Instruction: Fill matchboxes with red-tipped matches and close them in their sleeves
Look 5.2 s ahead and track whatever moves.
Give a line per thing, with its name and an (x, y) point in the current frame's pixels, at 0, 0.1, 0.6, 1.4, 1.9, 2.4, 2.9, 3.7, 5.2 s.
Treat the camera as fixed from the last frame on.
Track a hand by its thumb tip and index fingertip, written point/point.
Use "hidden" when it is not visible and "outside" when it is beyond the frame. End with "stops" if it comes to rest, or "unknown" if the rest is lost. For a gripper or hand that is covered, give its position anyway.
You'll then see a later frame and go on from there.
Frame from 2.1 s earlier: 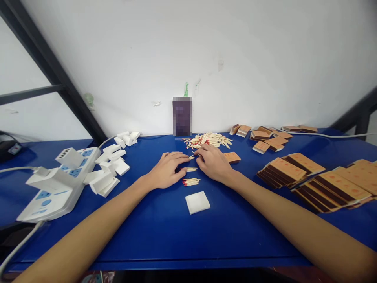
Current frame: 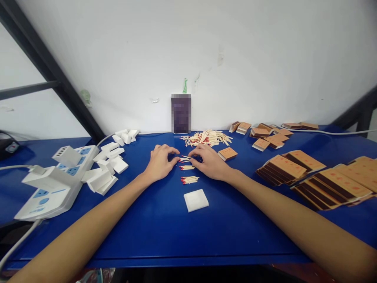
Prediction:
small bunch of red-tipped matches: (185, 159) (185, 159) (185, 160) (185, 164) (187, 168) stops
left hand: (178, 157)/(180, 155) (178, 157)/(178, 157) (178, 158)/(180, 158) (180, 159)/(183, 160) (184, 163)/(185, 166) (181, 157)/(183, 161) (190, 172)/(189, 160) (184, 161)/(187, 154) (182, 150)/(187, 149)
right hand: (192, 159)/(188, 158) (191, 159)/(189, 159) (191, 159)/(189, 160) (187, 164)/(187, 164) (188, 167)/(188, 165) (193, 155)/(191, 148) (192, 157)/(186, 155) (201, 154)/(194, 150) (197, 153)/(187, 153)

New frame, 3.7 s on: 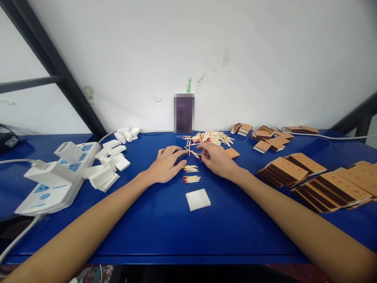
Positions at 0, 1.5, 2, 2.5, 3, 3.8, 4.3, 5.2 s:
small bunch of red-tipped matches: (195, 154) (193, 153) (188, 155) (179, 158) (188, 157) stops
left hand: (186, 160)/(189, 154) (183, 150)/(189, 149) (178, 148)/(185, 143) (171, 150)/(177, 149) (179, 153)/(183, 154) (179, 158)/(185, 158) (179, 158)/(184, 158) (183, 158)/(190, 153)
right hand: (203, 154)/(196, 150) (198, 153)/(188, 152) (192, 154)/(184, 155) (181, 156)/(177, 157) (192, 157)/(189, 157) (198, 158)/(188, 158) (199, 156)/(189, 156) (199, 146)/(192, 145)

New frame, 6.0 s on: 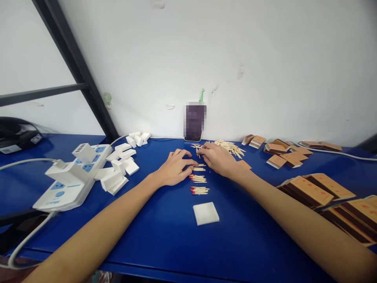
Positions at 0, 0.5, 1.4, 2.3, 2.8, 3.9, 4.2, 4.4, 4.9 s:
left hand: (193, 167)/(198, 166) (193, 167)/(199, 166) (194, 167)/(200, 169) (193, 165)/(197, 163) (193, 165)/(197, 163) (189, 165)/(196, 156) stops
right hand: (205, 155)/(198, 155) (197, 154)/(194, 154) (205, 157)/(203, 156) (202, 164)/(198, 161) (201, 167)/(198, 170) (203, 163)/(195, 158) (201, 163)/(195, 153) (200, 164)/(195, 155) (202, 163)/(198, 158)

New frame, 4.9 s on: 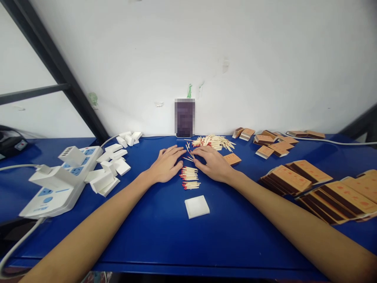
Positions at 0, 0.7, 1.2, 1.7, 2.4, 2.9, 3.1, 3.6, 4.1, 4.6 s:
bundle of red-tipped matches: (191, 186) (191, 186) (191, 186) (191, 186) (191, 186) (191, 186) (191, 186) (190, 179) (188, 173) (189, 174)
left hand: (182, 161)/(187, 152) (182, 162)/(187, 156) (183, 162)/(188, 158) (184, 163)/(189, 158) (183, 162)/(190, 150) (184, 162)/(191, 158) (182, 162)/(192, 160) (181, 163)/(190, 159) (190, 182)/(191, 158) (187, 178)/(195, 163)
right hand: (194, 159)/(190, 154) (189, 153)/(185, 148) (193, 155)/(191, 155) (196, 160)/(192, 155) (193, 160)/(189, 155) (198, 156)/(200, 160) (196, 164)/(192, 163) (191, 189)/(184, 163) (190, 179)/(184, 171) (190, 178)/(183, 172)

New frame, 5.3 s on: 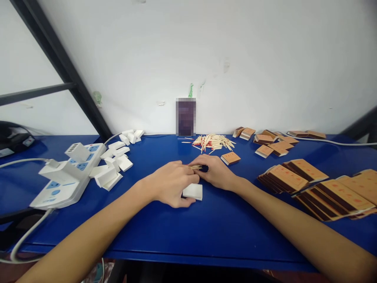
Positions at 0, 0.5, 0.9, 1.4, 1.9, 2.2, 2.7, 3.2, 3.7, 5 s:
white matchbox tray: (193, 192) (186, 180) (189, 182) stops
bundle of red-tipped matches: (196, 167) (199, 161) (193, 179) stops
left hand: (193, 200)/(191, 188) (189, 191)/(186, 177) (193, 192)/(186, 180) (192, 191)/(190, 177) (186, 191)/(184, 180) (187, 192)/(184, 180) (187, 192)/(184, 179) (188, 194)/(188, 178) (188, 190)/(189, 179) (188, 189)/(189, 183)
right hand: (193, 169)/(189, 168) (197, 164)/(192, 162) (192, 182)/(186, 183) (193, 183)/(187, 183) (199, 181)/(196, 184) (196, 183)/(195, 185) (194, 186)/(198, 188) (197, 179)/(198, 181) (197, 180)/(194, 181) (194, 181)/(199, 185)

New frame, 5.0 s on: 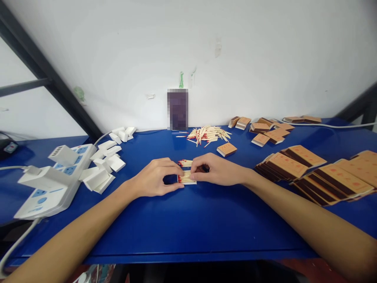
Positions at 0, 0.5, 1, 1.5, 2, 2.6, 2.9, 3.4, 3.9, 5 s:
small bunch of red-tipped matches: (186, 164) (187, 163) (187, 164) (184, 168) (186, 165) (186, 165) (186, 165) (186, 165) (188, 165) (194, 163)
left hand: (183, 186)/(184, 179) (184, 190)/(181, 183) (177, 183)/(164, 178) (179, 185)/(181, 174) (180, 183)/(183, 169) (179, 184)/(183, 172) (180, 184)/(182, 174) (179, 184)/(174, 179) (179, 182)/(180, 179) (187, 174)/(182, 176)
right hand: (189, 177)/(195, 181) (188, 165)/(183, 164) (190, 165)/(184, 166) (184, 177)/(181, 181) (189, 172)/(181, 168) (195, 175)/(199, 176) (193, 175)/(196, 178) (193, 165)/(187, 161) (191, 164)/(185, 165) (194, 164)/(191, 163)

